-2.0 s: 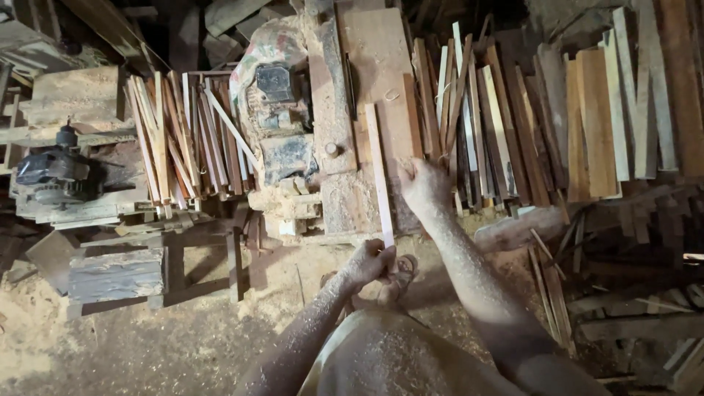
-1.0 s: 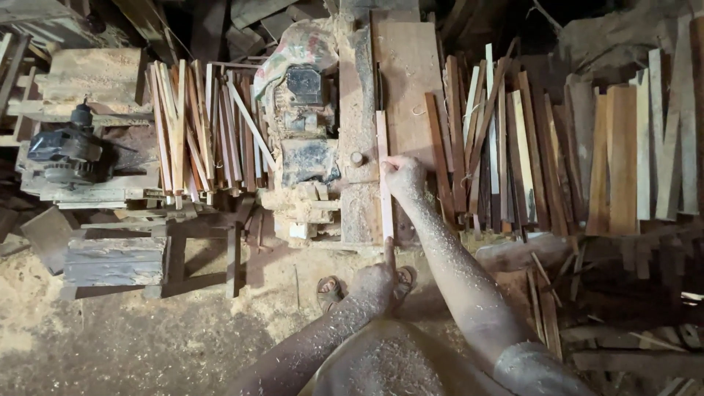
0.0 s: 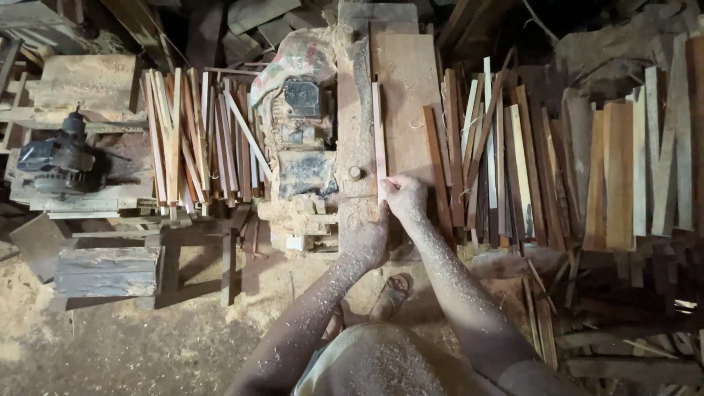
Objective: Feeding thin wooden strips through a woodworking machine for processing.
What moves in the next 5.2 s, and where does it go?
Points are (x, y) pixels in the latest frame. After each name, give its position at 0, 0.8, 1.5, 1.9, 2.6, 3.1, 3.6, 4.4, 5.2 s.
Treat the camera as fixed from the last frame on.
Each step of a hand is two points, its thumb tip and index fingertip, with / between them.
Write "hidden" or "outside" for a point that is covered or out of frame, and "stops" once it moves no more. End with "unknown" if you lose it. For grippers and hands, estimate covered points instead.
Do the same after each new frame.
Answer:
pale wooden strip: (380, 143) (382, 192) (407, 198) (382, 205) (382, 180) (380, 145) (378, 122) (397, 199) (463, 169)
thin pale wooden offcut: hidden hidden hidden hidden hidden hidden hidden (411, 221) (495, 163)
left hand: (386, 255)/(385, 205) (392, 274)/(379, 272) (397, 288)/(390, 281) (397, 318)/(390, 310) (388, 292)/(380, 284) (387, 263)/(385, 225) (388, 220)/(385, 195) (414, 294)/(405, 290) (458, 250)/(453, 259)
right hand: (380, 181)/(384, 177) (386, 230)/(388, 228) (401, 194)/(399, 196) (377, 204)/(379, 197) (379, 175)/(381, 170) (382, 193)/(388, 191) (382, 169)/(384, 167) (411, 254)/(412, 246) (453, 199)/(463, 189)

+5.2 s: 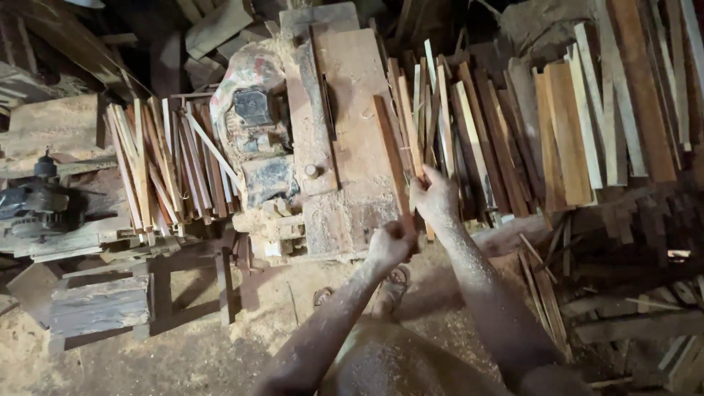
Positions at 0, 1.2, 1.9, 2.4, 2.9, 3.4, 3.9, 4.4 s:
pale wooden strip: (415, 148) (393, 146) stops
reddish-brown wooden strip: (394, 165) (346, 190) (340, 164) (335, 141) (334, 123) (356, 238) (354, 205) (346, 186)
left hand: (421, 228)/(419, 238) (364, 296)/(359, 258) (372, 273)/(365, 238) (356, 247)/(349, 203) (349, 208)/(351, 188) (377, 260)/(379, 270) (385, 282)/(382, 282) (372, 295)/(360, 254)
right hand: (413, 179)/(421, 168) (339, 188)/(342, 182) (340, 189)/(341, 184) (345, 180)/(347, 175) (343, 156)/(343, 154) (361, 238)/(357, 220) (345, 198)/(350, 192) (336, 189)/(342, 183)

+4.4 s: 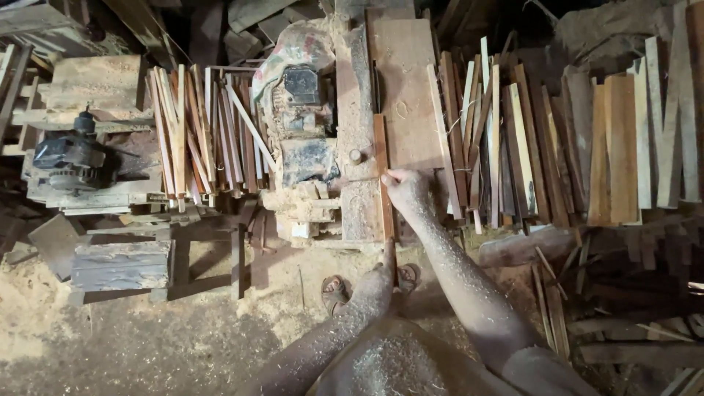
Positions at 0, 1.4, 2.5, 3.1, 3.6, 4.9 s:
reddish-brown wooden strip: (384, 177) (377, 110) (407, 184) (440, 124) (440, 146) (457, 140)
brown wooden strip: (453, 126) (453, 126) (453, 126) (456, 130) (414, 133) (383, 174)
left hand: (393, 288)/(385, 247) (382, 200)/(387, 177) (410, 269)/(406, 267) (452, 213)/(434, 194) (446, 212)/(434, 218) (401, 280)/(386, 255)
right hand: (377, 179)/(383, 173) (382, 157)/(385, 155) (411, 234)/(415, 228) (457, 189)/(463, 188) (417, 232)/(416, 226) (378, 159)/(380, 153)

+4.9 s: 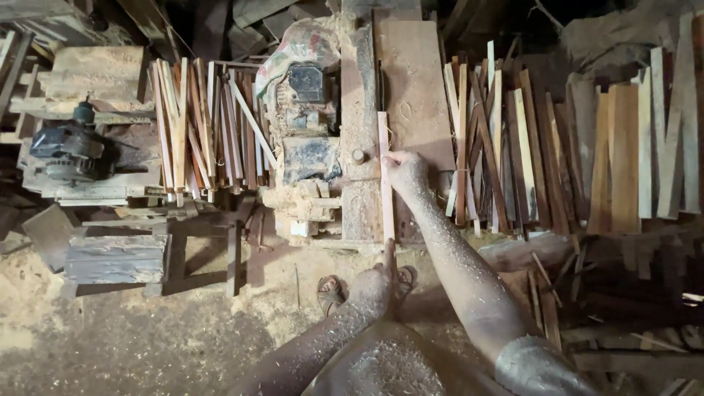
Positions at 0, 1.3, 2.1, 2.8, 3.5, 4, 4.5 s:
brown wooden strip: (386, 176) (382, 111) (414, 229) (384, 181) (384, 157) (383, 131) (383, 109)
left hand: (401, 283)/(386, 257) (385, 201)/(388, 192) (406, 248)/(416, 255) (396, 285)/(380, 259) (400, 280)/(388, 252) (393, 237)/(387, 189) (389, 207)/(386, 169)
right hand: (381, 161)/(384, 155) (381, 154)/(385, 153) (416, 204)/(407, 195) (376, 182)/(383, 178) (379, 154)/(383, 150) (385, 176)/(391, 174) (382, 156)/(387, 155)

